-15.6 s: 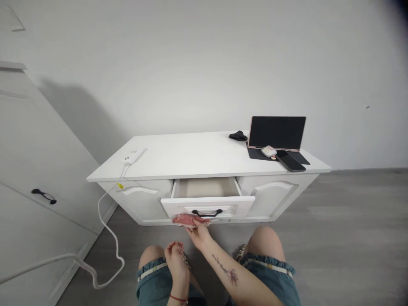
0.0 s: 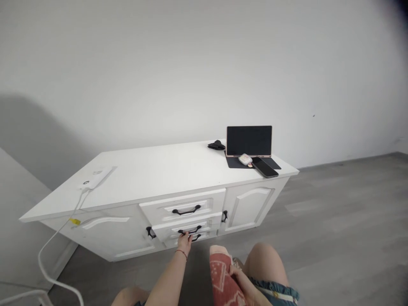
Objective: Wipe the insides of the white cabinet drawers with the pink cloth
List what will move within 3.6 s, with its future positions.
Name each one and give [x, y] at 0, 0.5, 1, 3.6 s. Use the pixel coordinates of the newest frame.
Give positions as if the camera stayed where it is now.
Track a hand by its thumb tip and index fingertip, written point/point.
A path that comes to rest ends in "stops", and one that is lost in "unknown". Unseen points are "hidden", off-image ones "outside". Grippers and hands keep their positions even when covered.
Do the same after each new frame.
pink patterned cloth: hidden [216, 277] [210, 279] [201, 224]
white drawer with black handle: [185, 207] [185, 207] [185, 207] [189, 261]
left hand: [188, 231]/[184, 232] [188, 221]/[188, 223] [203, 278]/[200, 266] [191, 271]/[187, 278]

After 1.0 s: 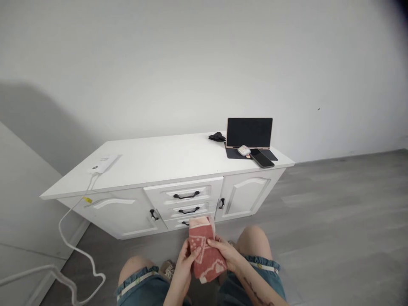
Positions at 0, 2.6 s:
pink patterned cloth: [205, 249] [199, 207]
white drawer with black handle: [186, 193] [188, 236]
left hand: [199, 247]/[197, 239] [189, 242]/[185, 249]
right hand: [207, 240]/[204, 241] [206, 209]/[201, 210]

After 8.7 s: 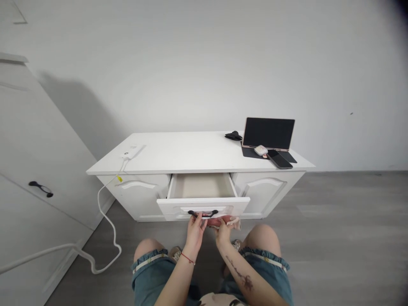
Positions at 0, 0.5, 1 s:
pink patterned cloth: [222, 223] [212, 221] hidden
left hand: [202, 212]/[199, 215] [193, 223]/[190, 221] [174, 240]/[171, 243]
right hand: [220, 218]/[224, 218] [209, 220]/[213, 216] unknown

